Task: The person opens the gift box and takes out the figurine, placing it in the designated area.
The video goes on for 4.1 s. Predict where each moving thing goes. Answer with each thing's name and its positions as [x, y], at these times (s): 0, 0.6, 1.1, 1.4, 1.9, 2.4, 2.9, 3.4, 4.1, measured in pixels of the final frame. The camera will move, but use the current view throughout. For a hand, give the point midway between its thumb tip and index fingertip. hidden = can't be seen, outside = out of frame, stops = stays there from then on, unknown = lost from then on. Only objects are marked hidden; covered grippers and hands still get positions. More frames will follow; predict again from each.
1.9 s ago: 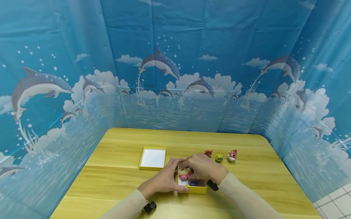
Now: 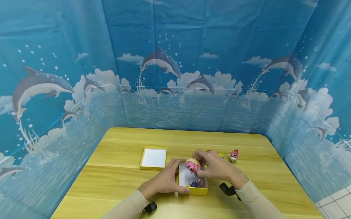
pink bear figurine on tan base: [192, 165] [208, 158] [218, 157] [222, 158] [225, 163] [224, 169] stops
right hand: [199, 166] [214, 157] [224, 155] [228, 156] [230, 162] [230, 167] [231, 169] [231, 168] [230, 166]

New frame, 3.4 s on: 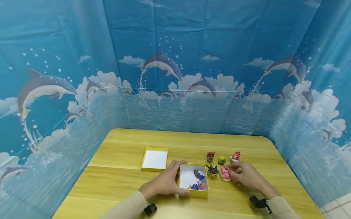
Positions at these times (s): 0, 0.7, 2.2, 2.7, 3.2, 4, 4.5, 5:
blue and yellow figurine: [194, 187] [194, 187] [194, 187] [194, 187] [194, 187] [191, 180] stops
right hand: [232, 171] [232, 168] [208, 169] [197, 177] [194, 184] [193, 177] [190, 182] [192, 182]

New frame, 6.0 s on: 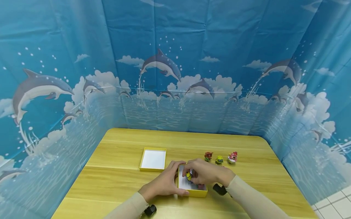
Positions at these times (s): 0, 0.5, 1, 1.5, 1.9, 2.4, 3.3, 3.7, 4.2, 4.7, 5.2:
blue and yellow figurine: [189, 176] [191, 175] [191, 174] [192, 173] [194, 172] [196, 171] [206, 166] [210, 165] [214, 163] [221, 161] [228, 162]
right hand: [192, 178] [193, 178] [194, 175] [196, 175] [197, 175] [200, 171] [210, 168] [215, 165] [218, 163] [226, 161] [232, 161]

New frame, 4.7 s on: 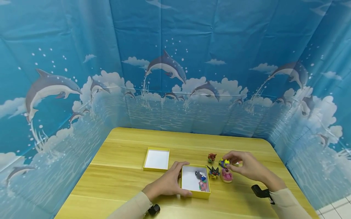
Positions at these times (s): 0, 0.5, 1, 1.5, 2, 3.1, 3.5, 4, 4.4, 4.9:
blue and yellow figurine: [225, 163] [231, 164] [236, 166] [238, 170] [240, 173] stops
right hand: [229, 163] [235, 163] [239, 166] [243, 169] [244, 172] [244, 175] [244, 174] [244, 172] [240, 169] [227, 171]

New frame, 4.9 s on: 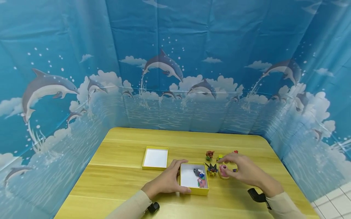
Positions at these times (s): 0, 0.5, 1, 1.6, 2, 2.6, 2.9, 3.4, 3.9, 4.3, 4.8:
gray and blue figurine: [199, 173] [199, 173] [199, 173] [196, 177] [195, 177] [194, 178] [194, 178] [194, 177] [194, 176] [194, 174] [195, 173]
right hand: [225, 167] [212, 168] [204, 173] [200, 179] [198, 181] [197, 183] [197, 182] [197, 181] [196, 178] [196, 176] [197, 175]

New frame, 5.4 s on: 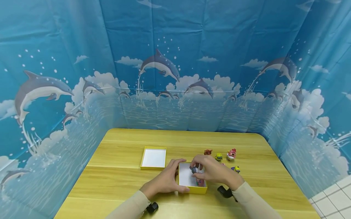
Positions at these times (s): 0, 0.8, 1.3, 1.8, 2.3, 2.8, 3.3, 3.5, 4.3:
gray and blue figurine: [195, 170] [202, 170] [209, 170] [214, 170] [215, 174] [214, 180] [214, 183] stops
right hand: [197, 172] [201, 172] [208, 172] [215, 173] [217, 175] [217, 182] [216, 186] stops

